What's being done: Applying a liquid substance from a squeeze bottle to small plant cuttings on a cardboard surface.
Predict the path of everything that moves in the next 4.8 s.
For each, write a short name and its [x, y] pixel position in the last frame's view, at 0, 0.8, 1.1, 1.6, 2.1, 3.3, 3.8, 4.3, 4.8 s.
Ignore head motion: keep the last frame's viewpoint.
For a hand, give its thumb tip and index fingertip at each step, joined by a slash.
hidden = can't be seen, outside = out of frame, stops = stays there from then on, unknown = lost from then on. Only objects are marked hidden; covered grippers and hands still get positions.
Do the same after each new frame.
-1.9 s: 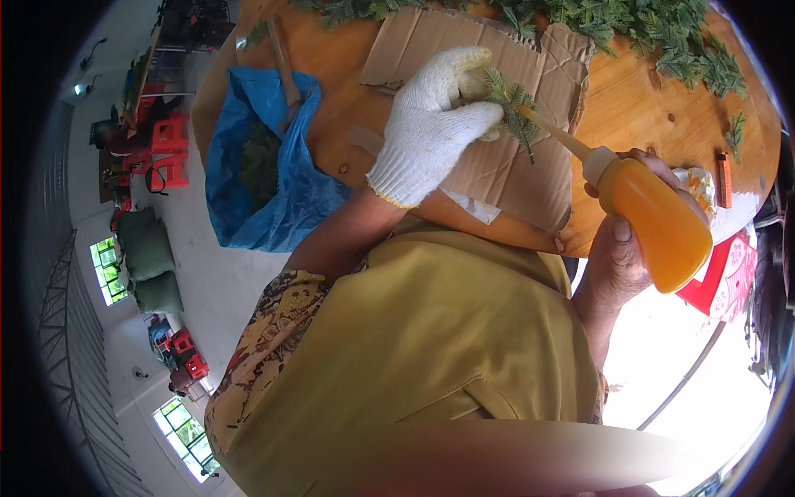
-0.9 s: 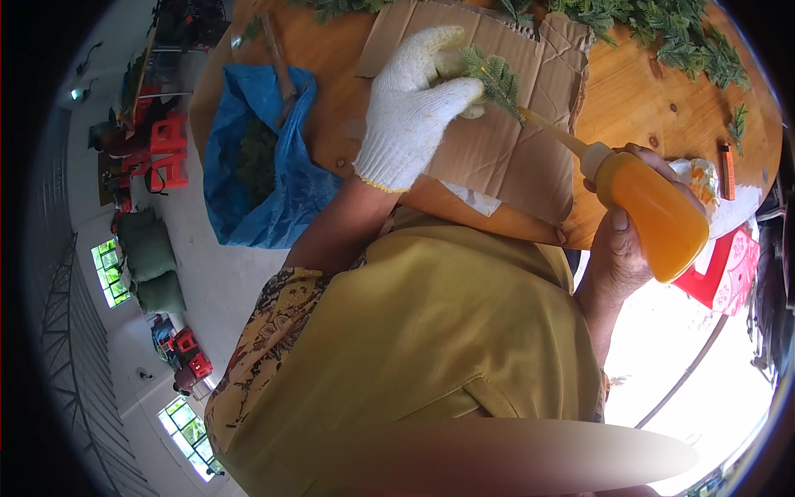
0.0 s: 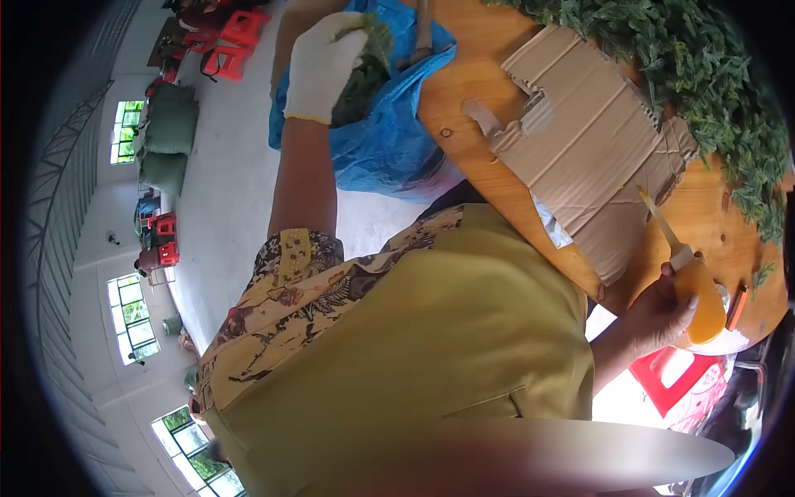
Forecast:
orange squeeze bottle: [697, 296] [689, 291] [691, 291] [691, 292] [689, 292] [693, 333] [689, 313] [678, 310] [682, 315]
green plant sprig: hidden hidden hidden [615, 81] [615, 105] [634, 166] [631, 173] [624, 171] [622, 164]
left hand: [365, 35]/[364, 21] outside [639, 24]/[635, 13] [622, 70]/[606, 57] [625, 80]/[608, 58] [634, 143]/[629, 137] [629, 150]/[629, 141] [630, 145]/[622, 139] [623, 135]/[618, 128]
right hand: [696, 297]/[704, 268] [688, 295]/[698, 270] [688, 293]/[699, 267] [686, 290]/[701, 271] [687, 292]/[706, 275] [677, 328]/[703, 295] [672, 294]/[699, 273] [652, 277]/[681, 279] [659, 295]/[685, 283]

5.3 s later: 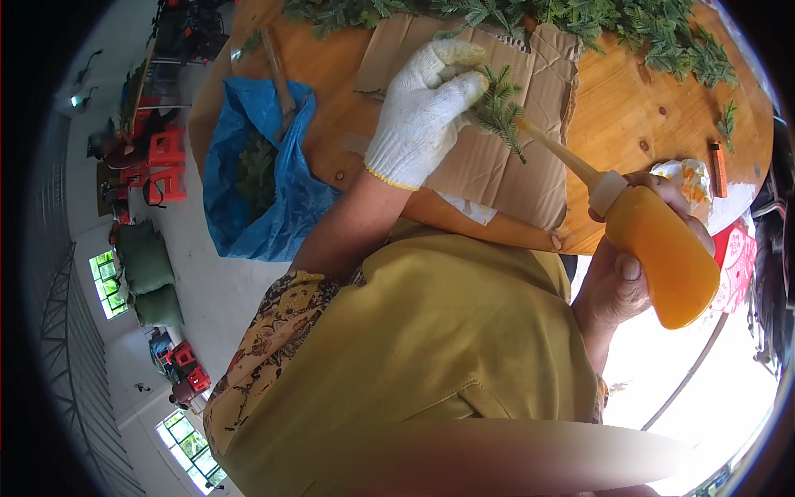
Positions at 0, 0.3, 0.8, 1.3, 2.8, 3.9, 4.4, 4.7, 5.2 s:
orange squeeze bottle: [657, 248] [663, 250] [644, 235] [651, 259] [630, 238] [620, 245] [668, 218] [654, 204] [660, 209]
green plant sprig: [497, 108] [493, 100] [491, 98] [483, 99] [497, 99] [477, 86] [251, 129] hidden hidden
green plant sprig: [450, 34] [450, 34] [450, 34] [450, 34] [450, 34] [450, 34] [450, 34] [450, 34] [436, 48]
left hand: [476, 81]/[478, 59] [478, 81]/[467, 52] [476, 78]/[463, 54] [461, 81]/[455, 46] [476, 76]/[470, 45] [452, 64]/[448, 35] [233, 111]/[234, 98] [248, 131]/[238, 125] [433, 70]/[418, 47]
right hand: [627, 265]/[671, 203] [626, 262]/[674, 209] [611, 253]/[652, 185] [628, 304]/[669, 224] [589, 231]/[629, 214] [560, 237]/[613, 216] [658, 227]/[666, 182] [648, 210]/[657, 168] [654, 214]/[665, 168]

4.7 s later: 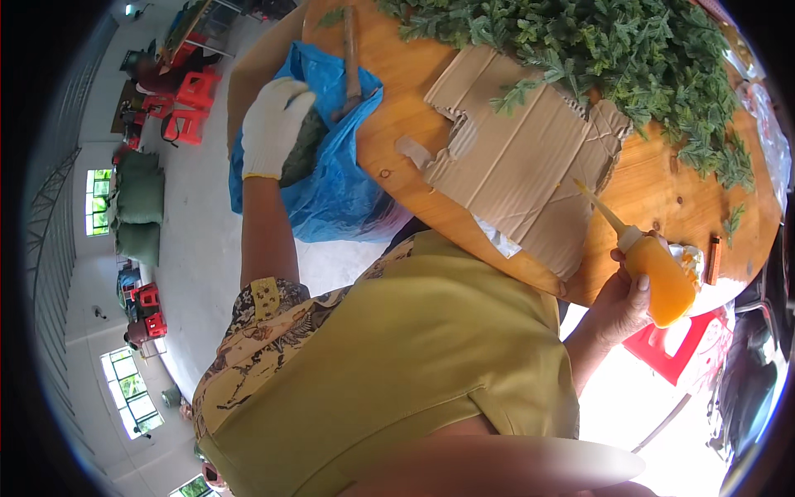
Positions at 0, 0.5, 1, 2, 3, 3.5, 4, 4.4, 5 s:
orange squeeze bottle: [656, 275] [659, 280] [658, 282] [655, 268] [668, 290] [669, 289] [669, 308] [659, 307] [650, 284]
green plant sprig: [514, 94] [515, 90] [494, 99] [498, 111] [559, 147] [551, 156] [556, 164] [565, 168] [565, 166]
left hand: [310, 99]/[301, 90] [503, 108]/[497, 83] [437, 82]/[464, 45] [489, 103]/[489, 86] [556, 129]/[550, 106] [553, 143]/[547, 131] [551, 141]/[548, 135] [556, 153]/[559, 134] [559, 157]/[558, 137]
right hand: [651, 278]/[665, 247] [655, 281]/[671, 248] [649, 282]/[676, 255] [646, 268]/[672, 240] [659, 294]/[682, 262] [660, 290]/[688, 260] [655, 316]/[679, 268] [633, 310]/[664, 262] [614, 271]/[650, 254]

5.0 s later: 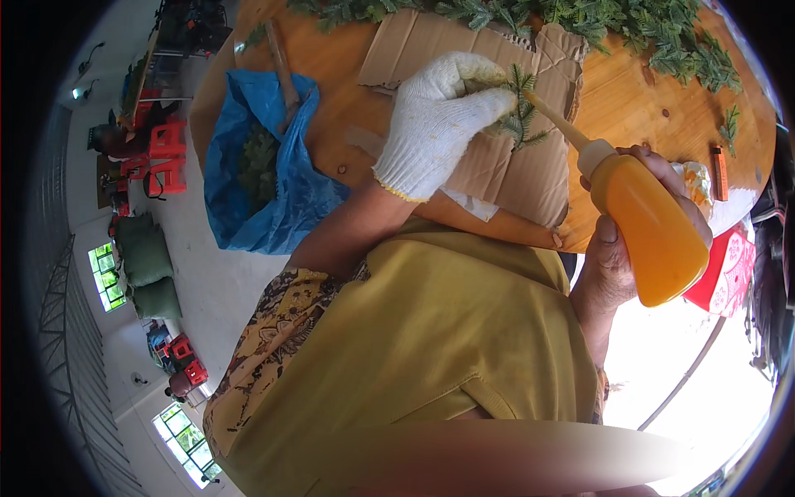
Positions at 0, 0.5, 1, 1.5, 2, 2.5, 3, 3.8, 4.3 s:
orange squeeze bottle: [646, 221] [634, 219] [629, 220] [625, 220] [623, 223] [655, 213] [648, 187] [651, 199] [656, 198]
green plant sprig: [518, 107] [512, 100] [504, 93] [498, 88] [494, 85] [391, 63] hidden hidden hidden
green plant sprig: hidden hidden hidden hidden hidden hidden hidden [528, 32] [480, 84]
left hand: [506, 99]/[499, 78] [494, 89]/[494, 74] [484, 78]/[483, 66] [471, 70]/[472, 62] [464, 65]/[463, 58] [355, 52]/[357, 36] [233, 143]/[226, 137] [509, 43]/[509, 33] [448, 78]/[437, 58]
right hand: [595, 216]/[640, 183] [583, 202]/[626, 181] [577, 198]/[622, 177] [582, 212]/[616, 172] [571, 209]/[615, 169] [651, 216]/[655, 166] [643, 190]/[643, 146] [643, 204]/[658, 164] [647, 202]/[664, 163]

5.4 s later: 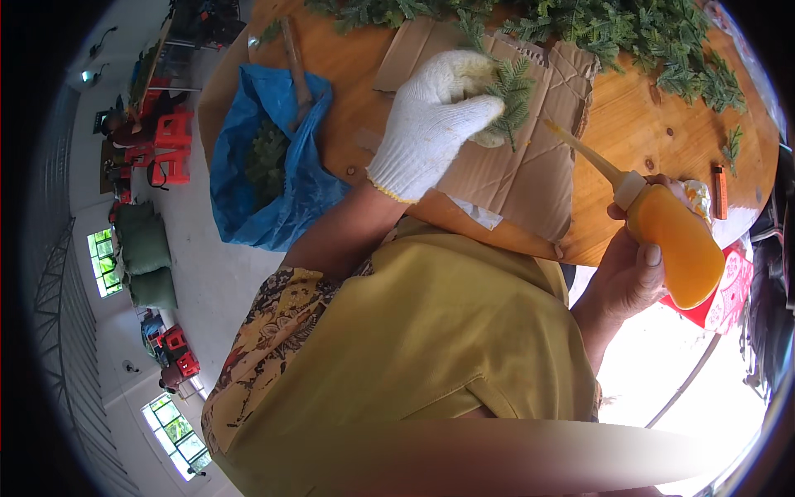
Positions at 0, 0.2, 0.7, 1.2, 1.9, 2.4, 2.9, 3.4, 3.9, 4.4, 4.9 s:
orange squeeze bottle: [671, 239] [661, 240] [650, 229] [636, 222] [623, 230] [618, 232] [615, 241] [613, 245] [613, 250] [649, 226] [645, 217]
green plant sprig: [511, 99] [519, 107] [524, 116] [523, 115] [522, 115] [523, 113] [522, 106] [521, 106] [519, 104] [269, 129] hidden
left hand: [499, 105]/[494, 77] [496, 110]/[495, 81] [510, 118]/[504, 100] [508, 117]/[502, 100] [507, 113]/[503, 98] [507, 111]/[503, 98] [507, 105]/[502, 93] [501, 103]/[498, 89] [501, 100]/[496, 86] [251, 119]/[251, 112] [412, 32]/[396, 24]
right hand: [659, 244]/[687, 189] [639, 240]/[667, 188] [610, 220]/[648, 174] [599, 213]/[630, 175] [579, 210]/[622, 182] [576, 222]/[617, 187] [559, 214]/[612, 204] [562, 225]/[608, 213] [564, 228]/[609, 216] [641, 231]/[646, 183] [629, 218]/[650, 184]

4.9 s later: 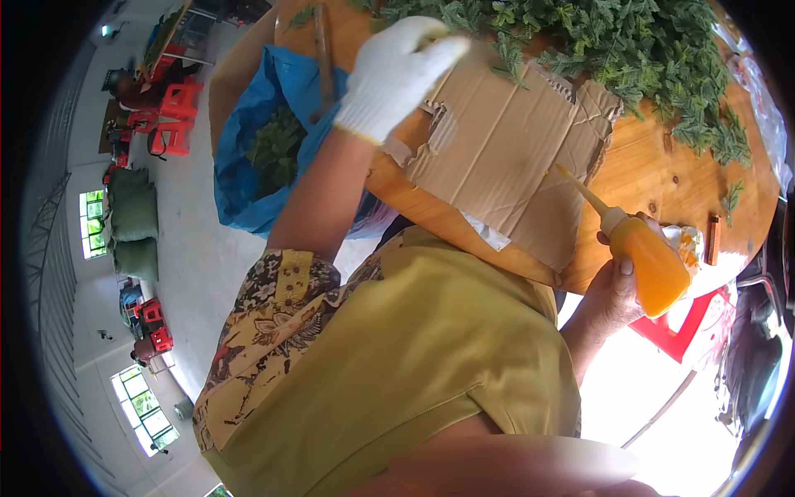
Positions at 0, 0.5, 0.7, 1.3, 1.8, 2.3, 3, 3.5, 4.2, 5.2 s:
orange squeeze bottle: [646, 260] [653, 267] [656, 277] [647, 284] [640, 278] [634, 277] [627, 276] [627, 275] [637, 244] [645, 248]
green plant sprig: [509, 58] [513, 80] [528, 112] [551, 164] [550, 157] [547, 150] [543, 139] [535, 127] hidden hidden
left hand: [458, 47]/[440, 35] [501, 75]/[498, 70] [513, 109]/[513, 105] [538, 159]/[540, 155] [536, 152]/[537, 148] [536, 147]/[534, 140] [532, 138]/[528, 132] [524, 129]/[520, 119] [275, 105]/[262, 96] [457, 142]/[465, 112]
right hand: [633, 260]/[654, 229] [647, 266]/[661, 237] [647, 278]/[659, 241] [609, 280]/[646, 254] [600, 268]/[641, 246] [609, 276]/[632, 237] [595, 269]/[624, 234] [596, 267]/[627, 229] [632, 243]/[639, 210] [636, 243]/[652, 218]

